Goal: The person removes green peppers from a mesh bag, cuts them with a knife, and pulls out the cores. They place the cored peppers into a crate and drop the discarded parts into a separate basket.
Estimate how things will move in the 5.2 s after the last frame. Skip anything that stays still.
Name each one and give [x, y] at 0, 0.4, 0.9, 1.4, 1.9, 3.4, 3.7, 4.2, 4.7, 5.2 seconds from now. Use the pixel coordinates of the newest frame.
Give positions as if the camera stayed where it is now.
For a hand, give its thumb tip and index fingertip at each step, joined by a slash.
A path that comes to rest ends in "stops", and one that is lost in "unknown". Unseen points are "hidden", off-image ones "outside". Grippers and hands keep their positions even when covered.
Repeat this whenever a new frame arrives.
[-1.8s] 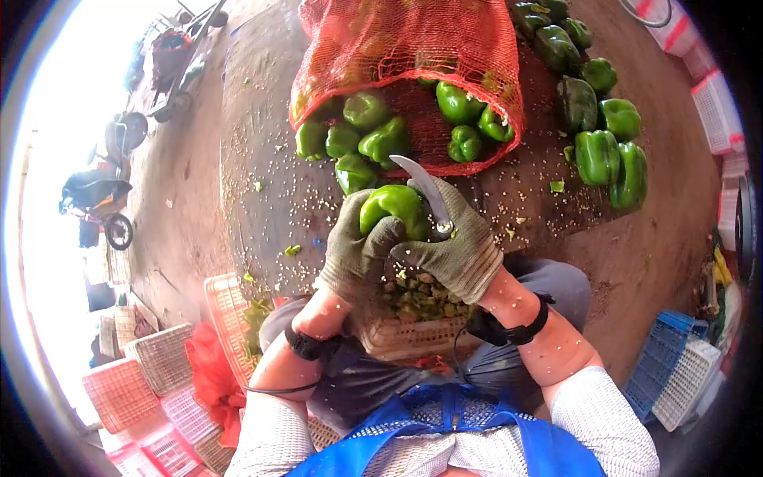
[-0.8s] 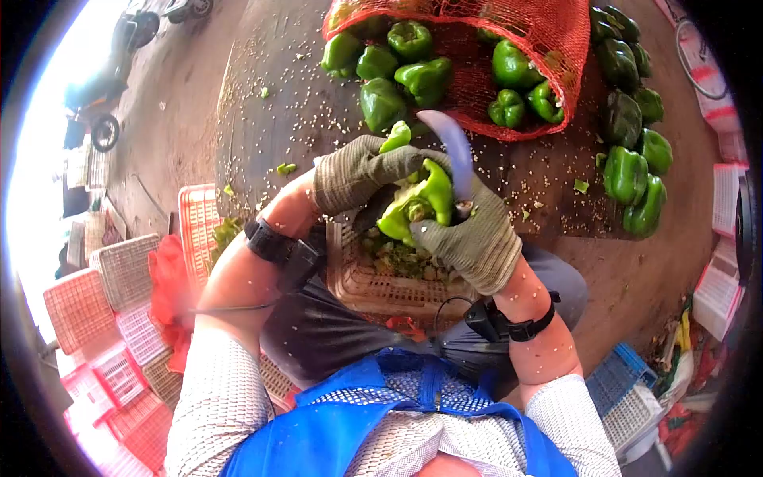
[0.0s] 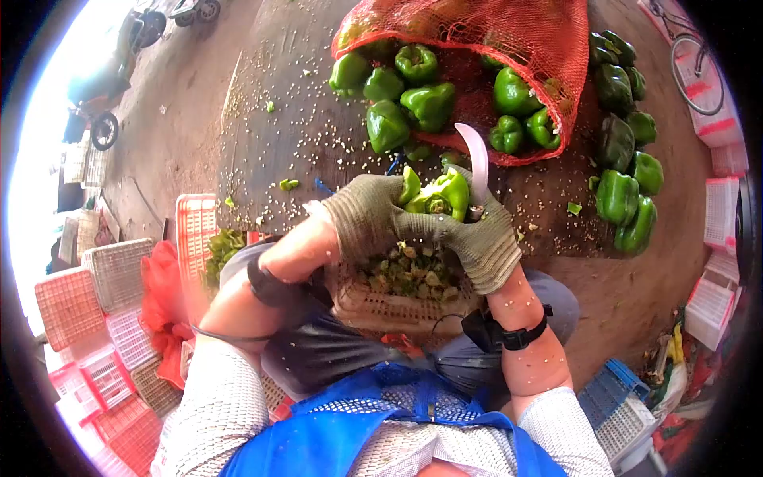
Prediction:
curved knife: [478, 167] [461, 172] [478, 174] [458, 175] [450, 184] [411, 217] [465, 183] [423, 222] [474, 168] [459, 186]
green bell pepper: [438, 197] [423, 221] [433, 225] [418, 225] [435, 228] [432, 220] [422, 189] [418, 251] [428, 225] [420, 234]
left hand: [438, 231]/[425, 210] [380, 215]/[384, 205] [195, 294]/[165, 273] [396, 278]/[402, 204] [428, 287]/[446, 224] [459, 252]/[457, 241] [436, 229]/[430, 214] [404, 293]/[422, 280] [384, 272]/[391, 229] [394, 271]/[405, 247]
right hand: [431, 217]/[447, 171] [418, 237]/[423, 191] [437, 233]/[433, 198] [419, 235]/[417, 195] [429, 255]/[427, 179] [414, 248]/[422, 211] [414, 251]/[429, 149] [398, 279]/[396, 215] [430, 217]/[420, 194] [439, 237]/[408, 204]

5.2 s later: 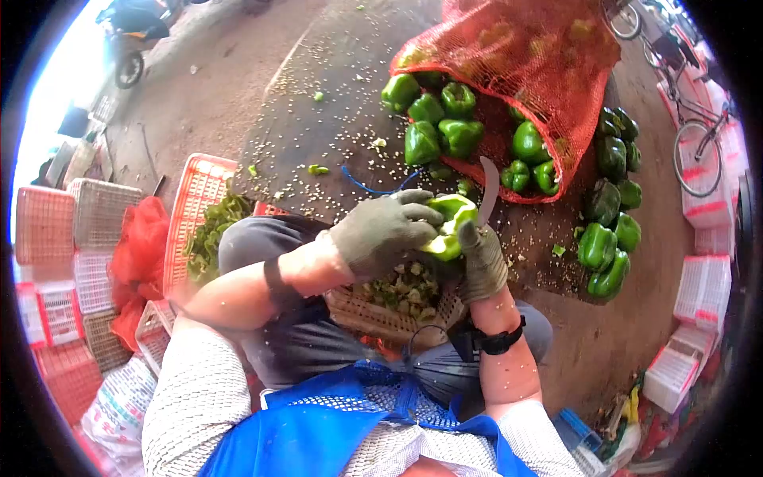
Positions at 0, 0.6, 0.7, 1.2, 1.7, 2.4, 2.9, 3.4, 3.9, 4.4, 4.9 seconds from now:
curved knife: [489, 193] [551, 206] [561, 201] [555, 198] [513, 193] [433, 194] [493, 191] [497, 183] [538, 190] [511, 189] [481, 194]
green bell pepper: [460, 136] [460, 136] [460, 136] [474, 144] [475, 179] [454, 138] [441, 178] [461, 208] [484, 214] [468, 216] [445, 216]
left hand: [416, 256]/[433, 235] [258, 215]/[238, 176] [357, 167]/[351, 138] [486, 170]/[471, 139] [496, 197]/[466, 124] [442, 97]/[449, 98] [451, 152]/[447, 156] [469, 166]/[470, 167] [381, 105]/[399, 120] [451, 250]/[470, 212] [432, 248]/[435, 228]
right hand: [472, 223]/[439, 203] [518, 219]/[496, 205] [525, 210]/[505, 198] [523, 210]/[514, 200] [493, 216]/[494, 200] [426, 218]/[427, 202] [450, 212]/[473, 173] [466, 211]/[477, 195] [500, 207]/[482, 201] [475, 206]/[466, 195] [449, 211]/[453, 191]

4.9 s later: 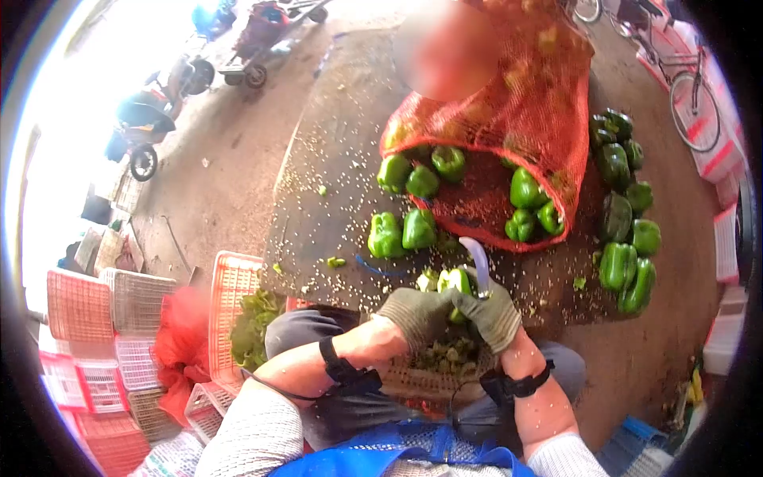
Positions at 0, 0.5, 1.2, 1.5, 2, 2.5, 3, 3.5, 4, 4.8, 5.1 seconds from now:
curved knife: [480, 265] [464, 284] [489, 260] [512, 276] [510, 259] [501, 265] [506, 253] [510, 247] [475, 267] [516, 241] [483, 260]
green bell pepper: [454, 290] [455, 324] [454, 298] [265, 314] hidden hidden hidden hidden hidden hidden hidden
green pepper half: [385, 235] [385, 235] [385, 235] [385, 235] [387, 235] [403, 237] [432, 261] [470, 293] [461, 284] [482, 275] [463, 282]
left hand: [448, 319]/[449, 300] [440, 350]/[453, 338] [437, 333]/[453, 315] [281, 342]/[263, 319] [392, 237]/[364, 239] [417, 253]/[388, 217] [463, 319]/[491, 258] [466, 335]/[465, 294] [454, 326]/[457, 308] [419, 347]/[435, 328] [441, 314]/[454, 297]
right hand: [451, 290]/[456, 266] [443, 325]/[446, 269] [472, 287]/[453, 264] [492, 303]/[461, 281] [475, 292]/[470, 276] [468, 296]/[480, 261] [472, 287]/[478, 252] [482, 280]/[471, 259] [446, 316]/[455, 254] [492, 277]/[473, 274] [469, 288]/[449, 279]

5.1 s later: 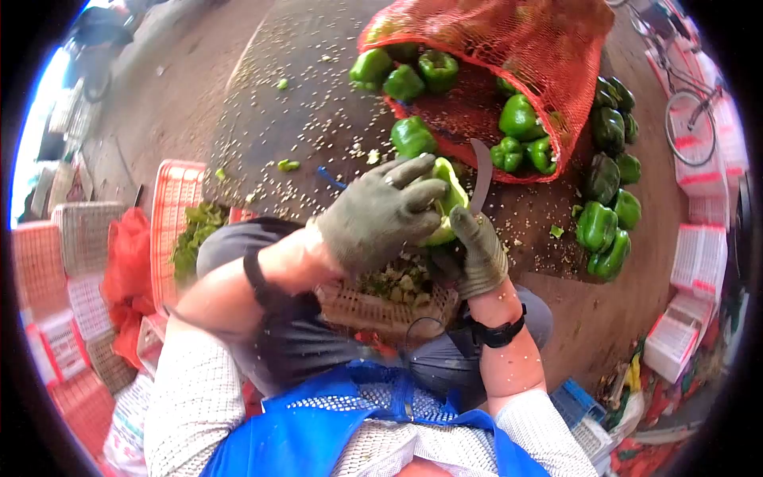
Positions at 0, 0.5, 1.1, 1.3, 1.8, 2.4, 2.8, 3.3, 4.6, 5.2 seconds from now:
curved knife: [482, 179] [527, 196] [540, 179] [520, 182] [467, 188] [436, 196] [467, 188] [446, 210] [524, 185] [531, 195]
green bell pepper: [412, 137] [412, 137] [422, 134] [422, 119] [446, 176] [386, 98] [435, 189] [436, 211] [446, 212] [475, 219]
green pepper half: [445, 203] [151, 253] hidden hidden hidden hidden hidden hidden hidden hidden
left hand: [417, 238]/[437, 219] [165, 255]/[153, 247] [425, 154]/[450, 145] [453, 148]/[440, 103] [459, 220]/[463, 136] [342, 56]/[412, 70] [458, 179]/[446, 156] [434, 242]/[451, 213] [416, 206]/[409, 195] [252, 242]/[256, 223]
right hand: [464, 210]/[431, 196] [496, 221]/[460, 199] [503, 198]/[488, 189] [492, 205]/[486, 187] [439, 217]/[440, 195] [408, 222]/[405, 210] [423, 223]/[439, 181] [414, 243]/[428, 189] [462, 231]/[453, 201] [471, 228]/[459, 210]

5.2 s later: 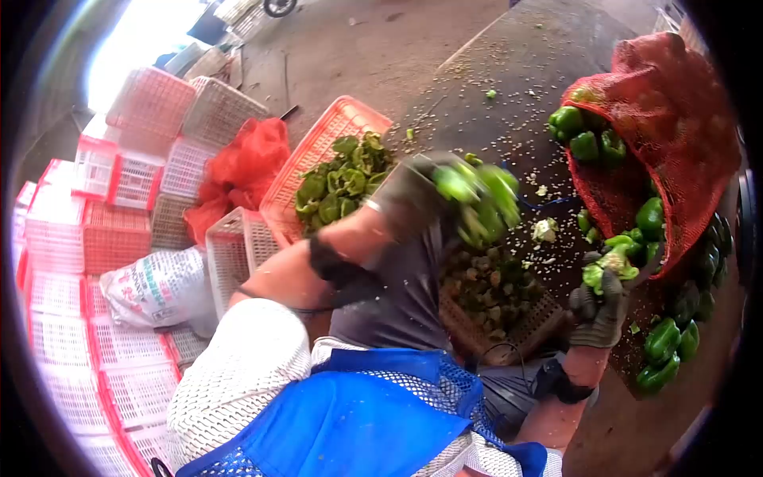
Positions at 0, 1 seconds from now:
curved knife: [650, 265] [578, 252]
green bell pepper: [610, 265] [571, 248]
left hand: [462, 192]/[470, 181] [583, 252]/[581, 250]
right hand: [607, 270]/[600, 256] [555, 261]/[583, 231]

